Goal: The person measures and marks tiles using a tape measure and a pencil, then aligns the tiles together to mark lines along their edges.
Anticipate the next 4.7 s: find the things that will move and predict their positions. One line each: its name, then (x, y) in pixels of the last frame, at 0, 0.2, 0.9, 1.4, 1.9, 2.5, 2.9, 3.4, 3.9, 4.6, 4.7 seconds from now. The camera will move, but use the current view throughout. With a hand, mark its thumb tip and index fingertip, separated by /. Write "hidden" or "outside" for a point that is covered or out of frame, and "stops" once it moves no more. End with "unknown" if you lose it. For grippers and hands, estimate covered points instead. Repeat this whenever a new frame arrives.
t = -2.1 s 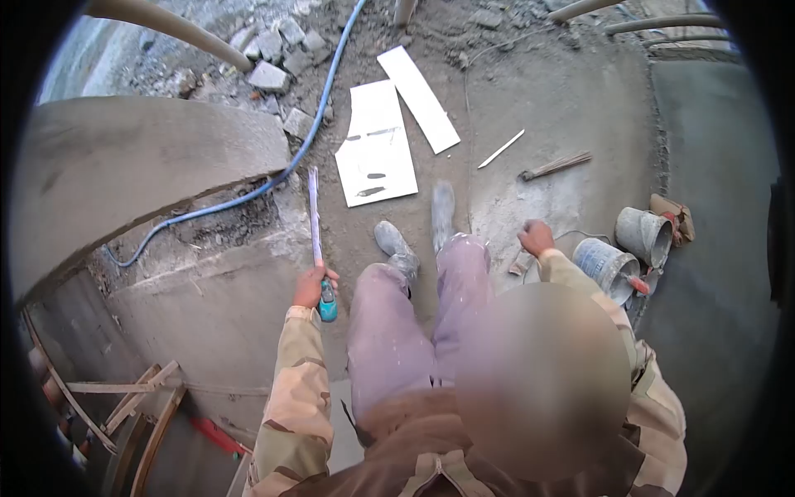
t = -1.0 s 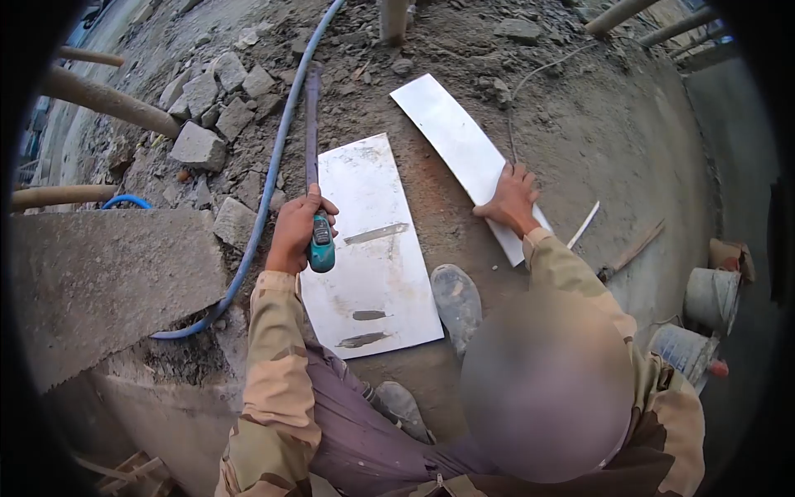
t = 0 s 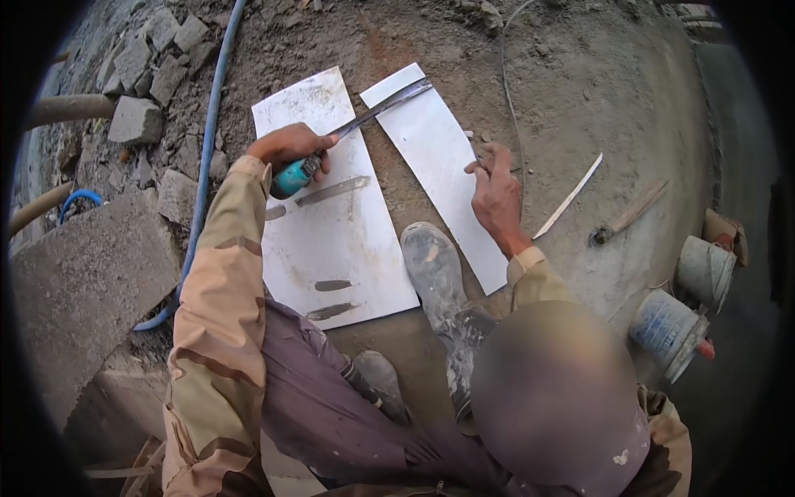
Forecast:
teal tape measure: (293, 178) (295, 179) (311, 168) (340, 125) (345, 122) stops
narrow white tile strip: (442, 164) (442, 164) (447, 153) (465, 151) stops
thin pencil-like marker: (479, 164) (438, 129) (455, 132) (455, 108) (448, 90) (439, 90) stops
left hand: (339, 138)/(323, 169) (342, 135)/(318, 170) (355, 122)/(329, 155) (383, 104)/(352, 103) (379, 95)/(352, 97) (389, 103)/(356, 101) (388, 101)/(354, 100) (388, 105)/(358, 100) (382, 96)/(356, 101) (381, 96)/(350, 101) (380, 97)/(349, 101)
right hand: (482, 169)/(478, 154) (450, 137)/(445, 122) (423, 161)/(472, 111) (467, 96)/(465, 95) (447, 92)/(446, 87) (440, 92)/(444, 95) stops

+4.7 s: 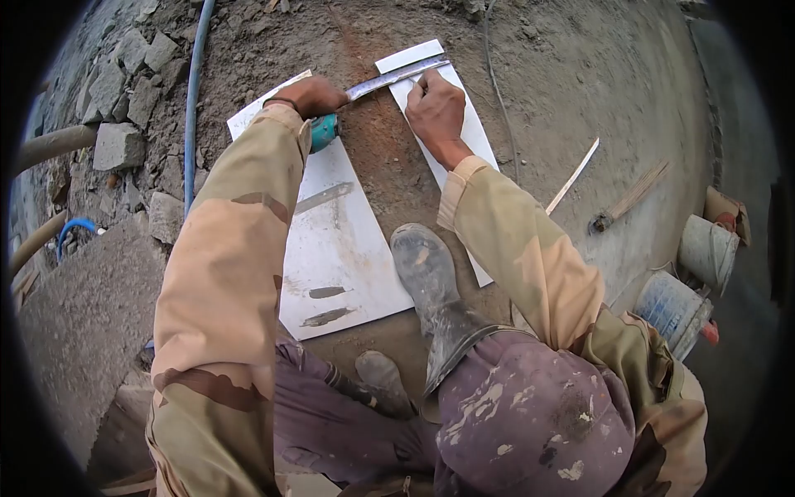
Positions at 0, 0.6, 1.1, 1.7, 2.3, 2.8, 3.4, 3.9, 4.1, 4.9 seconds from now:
teal tape measure: (323, 130) (324, 131) (326, 236) (306, 254) (353, 232) (339, 236) stops
narrow white tile strip: (442, 149) (442, 149) (456, 151) (415, 81) (416, 93) stops
thin pencil-like marker: (416, 83) (421, 79) hidden hidden (503, 207) (454, 201) (450, 188) stops
left hand: (354, 99)/(324, 105) (356, 96)/(323, 106) (387, 181)/(357, 214) (351, 190)/(333, 232) (407, 191)/(375, 218) (387, 200)/(350, 206) (381, 194)/(351, 195) stops
right hand: (419, 86)/(423, 91) (425, 84)/(427, 86) (462, 236)/(512, 203) (417, 156)/(475, 118) (505, 211)/(505, 199) (459, 208)/(458, 200) (451, 190)/(452, 189) stops

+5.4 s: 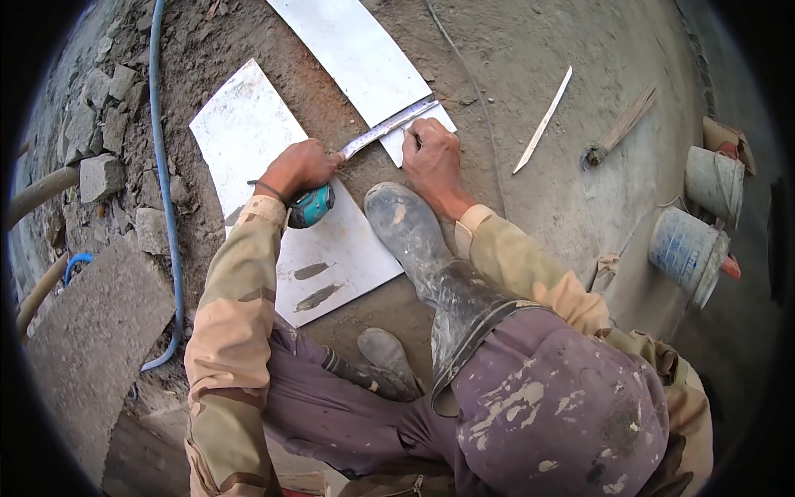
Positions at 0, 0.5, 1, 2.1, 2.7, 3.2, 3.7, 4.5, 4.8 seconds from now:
teal tape measure: (311, 205) (312, 208) (314, 205) (206, 227) (190, 228) (190, 228) hidden hidden hidden
wide white tile with mortar smears: (286, 191) (286, 191) (286, 191) (286, 191) (286, 192) (297, 177) (286, 112) stops
thin pencil-like marker: (411, 134) (411, 139) (411, 129) hidden hidden hidden hidden (458, 126) hidden
left hand: (344, 159)/(314, 169) (341, 158)/(312, 170) (344, 157)/(315, 170) (192, 183)/(169, 204) (257, 203)/(221, 215) (233, 173)/(232, 194) (224, 93)/(214, 120) (226, 85)/(221, 106) (224, 85)/(220, 101)
right hand: (412, 136)/(413, 137) (413, 139)/(414, 141) (412, 130)/(414, 133) (454, 184)/(443, 175) (356, 235)/(371, 216) (373, 191)/(385, 196) (356, 104)/(369, 109) (446, 123)/(452, 123) (433, 112)/(448, 104)

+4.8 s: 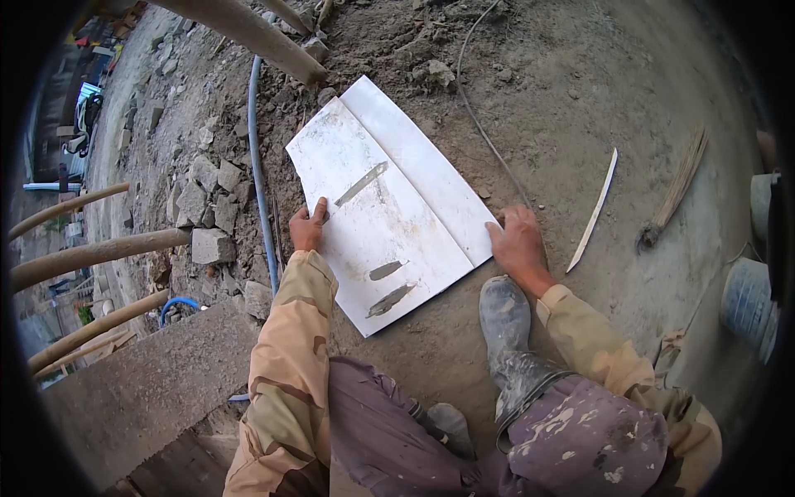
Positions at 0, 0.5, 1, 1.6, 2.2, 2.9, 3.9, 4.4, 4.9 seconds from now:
narrow white tile strip: (421, 163) (425, 167) (425, 169) (434, 175) (435, 178) (432, 170) stops
right hand: (491, 226)/(504, 216) (483, 231)/(496, 222) (498, 242)/(509, 233) (511, 262)/(508, 257) (472, 288)/(486, 274) stops

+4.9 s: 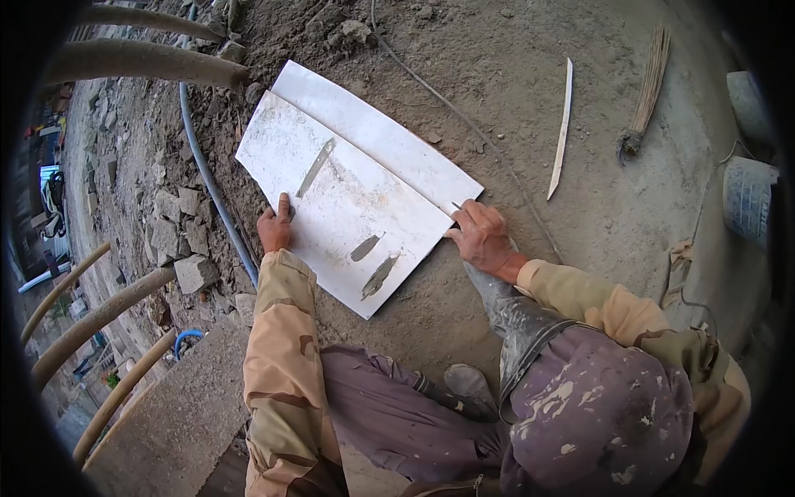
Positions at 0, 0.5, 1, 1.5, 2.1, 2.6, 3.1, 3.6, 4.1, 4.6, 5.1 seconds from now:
wide white tile with mortar smears: (337, 199) (335, 198) (332, 193) stops
thin pencil-like marker: (457, 206) (458, 205) (374, 135) (271, 87) hidden hidden (335, 119) (312, 107) (293, 98) (276, 90) hidden
right hand: (451, 235)/(459, 224) (452, 235)/(456, 221) (381, 136)/(378, 134) (277, 85)/(279, 86) (296, 107)/(294, 105) (423, 195)/(424, 194) (333, 123)/(339, 122) (272, 96)/(273, 91) (445, 215)/(442, 213) (282, 90)/(285, 90) (317, 125)/(315, 120)

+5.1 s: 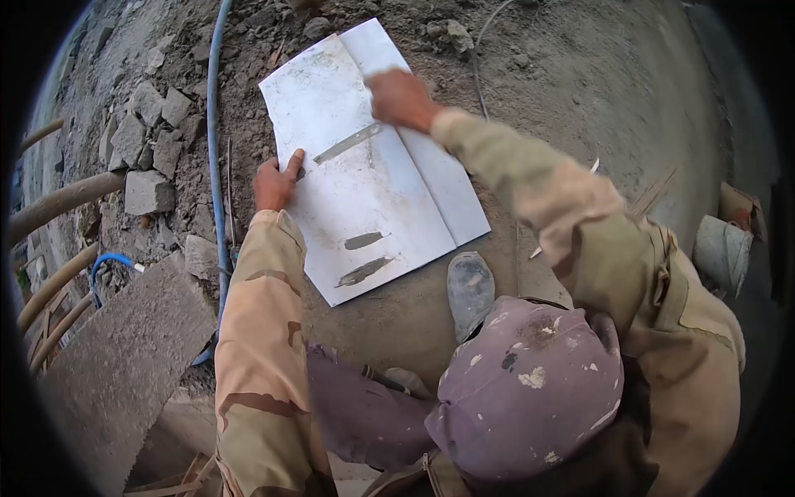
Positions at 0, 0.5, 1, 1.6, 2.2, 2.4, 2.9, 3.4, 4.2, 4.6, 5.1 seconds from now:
teal tape measure: (239, 259) (239, 259) (239, 259) (239, 259) (239, 259) (239, 259) (239, 259) (255, 272) (293, 299) (331, 299) (240, 205)
narrow white tile strip: (422, 140) (422, 140) (422, 140) (422, 140) (422, 140) (420, 147) (406, 134) (444, 98) (451, 94) stops
wide white tile with mortar smears: (350, 169) (352, 169) (352, 168) (353, 169) (345, 178) (329, 193) (334, 192) (343, 192) stops
thin pencil-like marker: hidden hidden hidden hidden (496, 165) (492, 166) (506, 163) (522, 161) (480, 182) (476, 210) (420, 137)
left hand: (302, 152)/(287, 169) (302, 151)/(282, 168) (303, 152)/(285, 170) (301, 151)/(282, 168) (291, 159)/(282, 174) (272, 176)/(266, 190) (277, 184)/(252, 190) (270, 204)/(249, 211) (306, 326)/(291, 275) (335, 283)/(335, 256) (259, 214)/(262, 189)
right hand: (379, 103)/(376, 95) (464, 220)/(463, 218) (347, 36)/(345, 32) (461, 250)/(454, 240) (486, 195)/(488, 180) (460, 205)/(481, 177) (427, 213)/(472, 162) (488, 185)/(517, 152) (456, 214)/(476, 178) (457, 220)/(468, 192) (404, 172)/(413, 140)

